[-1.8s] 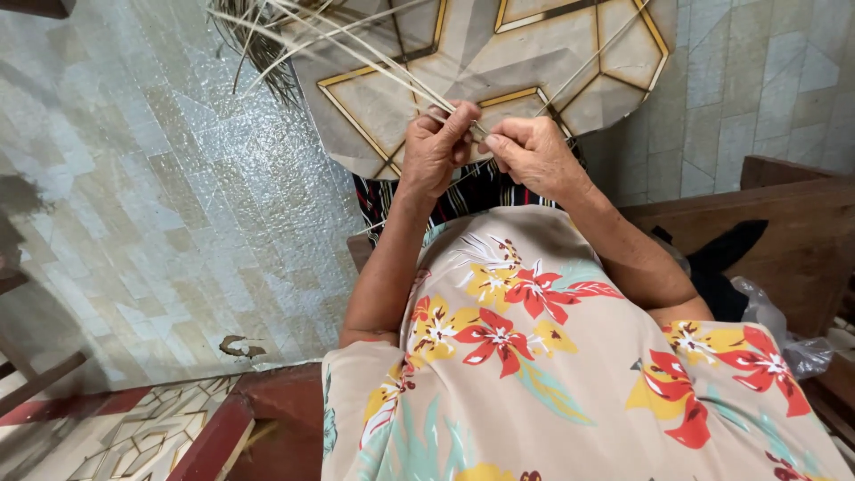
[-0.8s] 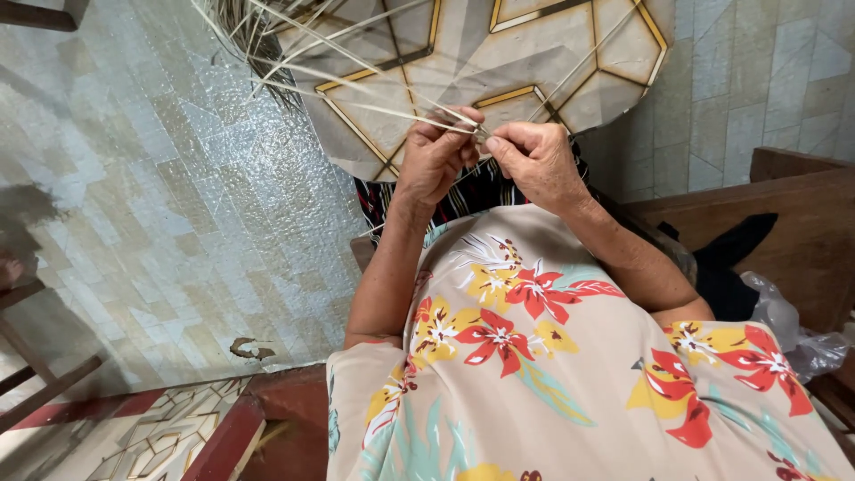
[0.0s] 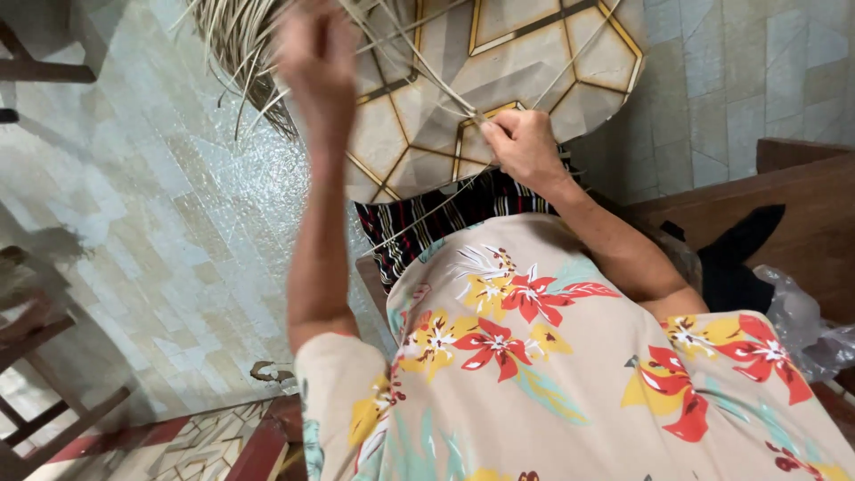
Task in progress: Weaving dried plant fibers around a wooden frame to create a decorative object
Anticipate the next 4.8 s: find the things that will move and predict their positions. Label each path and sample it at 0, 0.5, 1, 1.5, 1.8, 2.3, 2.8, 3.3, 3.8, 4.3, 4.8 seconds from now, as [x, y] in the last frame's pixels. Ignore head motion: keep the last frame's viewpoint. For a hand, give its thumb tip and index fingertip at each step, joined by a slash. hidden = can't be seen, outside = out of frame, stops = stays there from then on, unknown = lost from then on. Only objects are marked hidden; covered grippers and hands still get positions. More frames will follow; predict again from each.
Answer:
bunch of partly woven fiber strips: [476, 115] [458, 97] [466, 106] [487, 108] [486, 123] [481, 119] [480, 126] [464, 119] [464, 117] [469, 116] [466, 110]
single dried fiber strip: [574, 57] [574, 57] [652, 53] [794, 44] [639, 54] [522, 88] [546, 74] [537, 58] stops
left hand: [338, 25]/[342, 19] [471, 105]/[464, 89] [456, 106]/[449, 96] [458, 111]/[456, 105] [486, 163]/[487, 139] [446, 145]/[436, 148] [458, 134]/[458, 132] [454, 122]/[453, 120] [455, 120]/[455, 116] [460, 115]/[464, 112] [457, 116]/[462, 109]
right hand: [487, 124]/[494, 149] [506, 103]/[507, 97] unknown

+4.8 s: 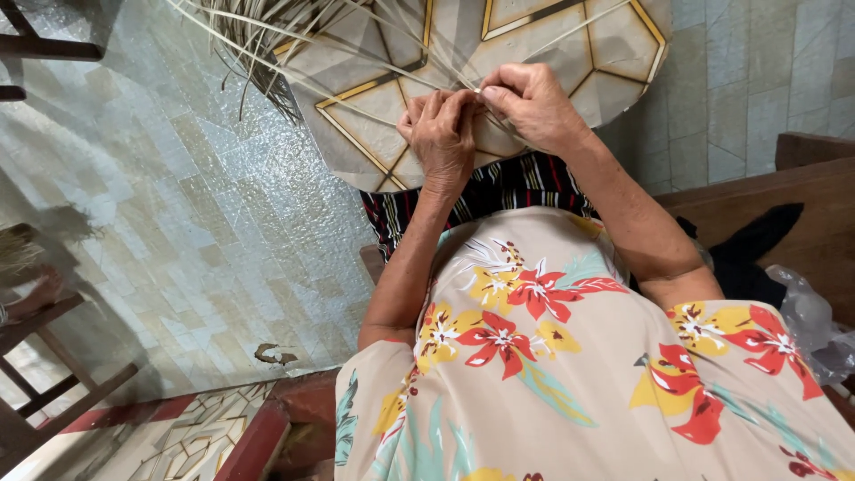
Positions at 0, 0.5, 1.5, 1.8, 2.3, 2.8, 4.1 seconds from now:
right hand: [484, 93]/[481, 103] [501, 75]/[488, 75] [478, 117]/[503, 111] [630, 40]/[663, 26] [487, 82]/[493, 90] [490, 82]/[471, 86] [486, 112]/[484, 109]

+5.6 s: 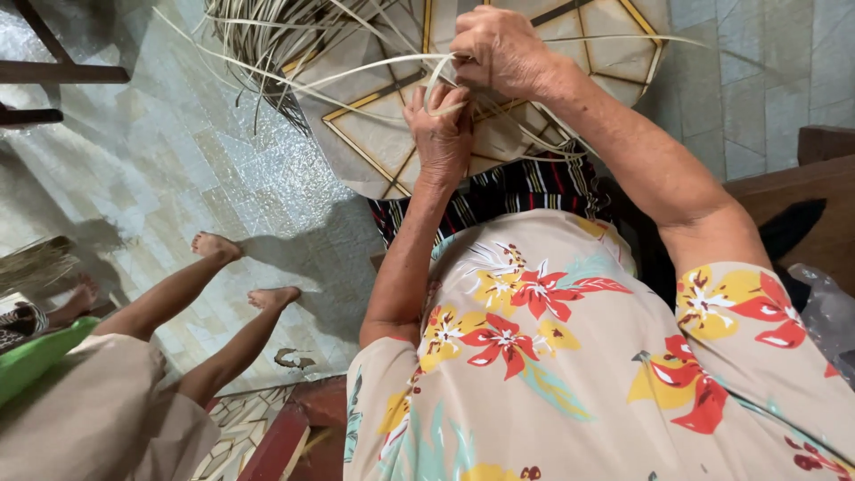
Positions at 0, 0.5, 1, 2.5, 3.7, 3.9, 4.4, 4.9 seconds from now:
bunch of partly woven fiber strips: [465, 91] [466, 90] [474, 89] [474, 83] [475, 91] [470, 104] [475, 103] [471, 113]
left hand: [460, 107]/[470, 95] [466, 98]/[467, 93] [472, 94]/[463, 94] [463, 90]/[457, 102] [472, 100]/[473, 108] [470, 104]/[472, 105] [468, 98]/[472, 100] [337, 51]/[327, 49]
right hand: [459, 69]/[472, 64] [451, 60]/[457, 56] [486, 90]/[496, 94] [479, 111]/[472, 102] [486, 119]/[491, 118] [572, 121]/[568, 97] [482, 183]/[486, 148] [488, 116]/[483, 111]

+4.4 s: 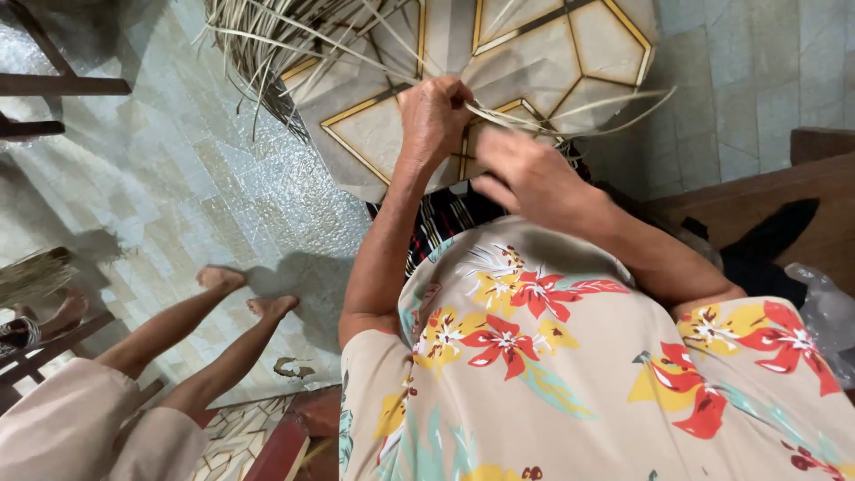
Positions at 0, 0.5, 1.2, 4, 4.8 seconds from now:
bunch of partly woven fiber strips: [474, 108] [471, 118] [464, 142] [461, 108] [462, 107]
single dried fiber strip: hidden hidden hidden [454, 43] [435, 18]
left hand: [467, 103]/[471, 105] [340, 59]/[330, 58] [415, 87]/[435, 74] [466, 105]/[452, 102] [470, 109]/[453, 112]
right hand: [482, 184]/[485, 150] [487, 120]/[482, 115] [470, 150]/[475, 159] [527, 6]/[526, 23] unknown

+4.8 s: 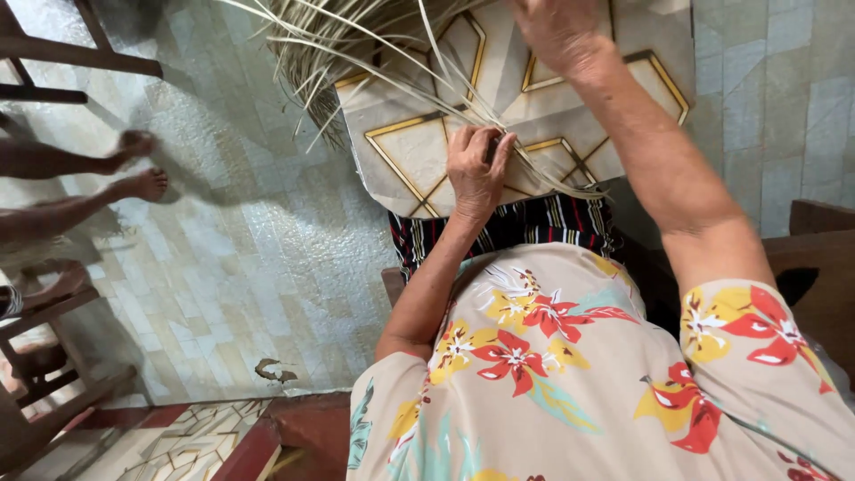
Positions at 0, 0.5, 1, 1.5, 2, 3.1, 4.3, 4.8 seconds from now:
bunch of partly woven fiber strips: [505, 134] [498, 128] [492, 134] [503, 143] [496, 152] [484, 156] stops
single dried fiber strip: [486, 48] [478, 28] [530, 70] [548, 85] [472, 185] [525, 162] [581, 60] [531, 120]
left hand: [515, 136]/[497, 137] [510, 132]/[493, 128] [505, 137]/[489, 132] [497, 147]/[514, 150] [466, 116]/[471, 122] [301, 72]/[302, 74] [417, 162]/[416, 166] [461, 158]/[461, 158]

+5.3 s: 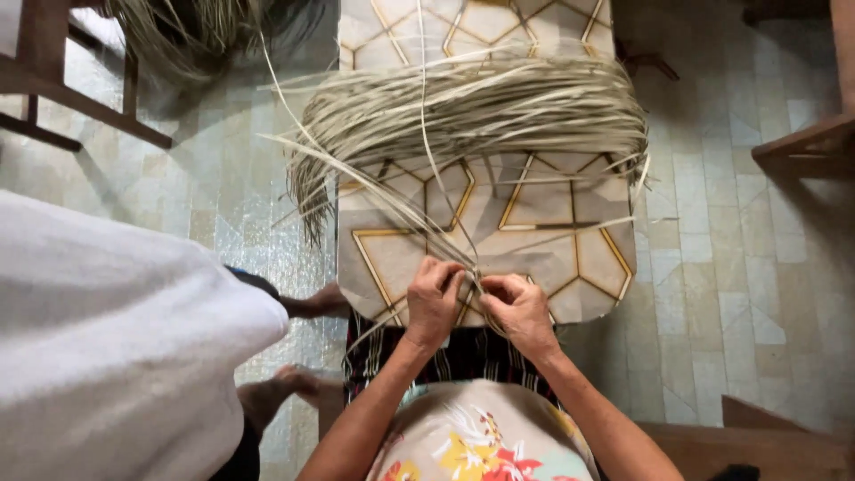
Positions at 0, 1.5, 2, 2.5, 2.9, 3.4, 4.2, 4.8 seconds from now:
bunch of partly woven fiber strips: [473, 274] [482, 263] [480, 260] [471, 256] [465, 250] [483, 255] stops
single dried fiber strip: [534, 242] [575, 227] stops
right hand: [480, 297]/[481, 278] [484, 275]/[486, 274] [475, 254]/[465, 245] [462, 251]/[465, 251] [461, 250]/[461, 247] [480, 277]/[479, 275] [485, 271]/[487, 266] [478, 275]/[480, 276]

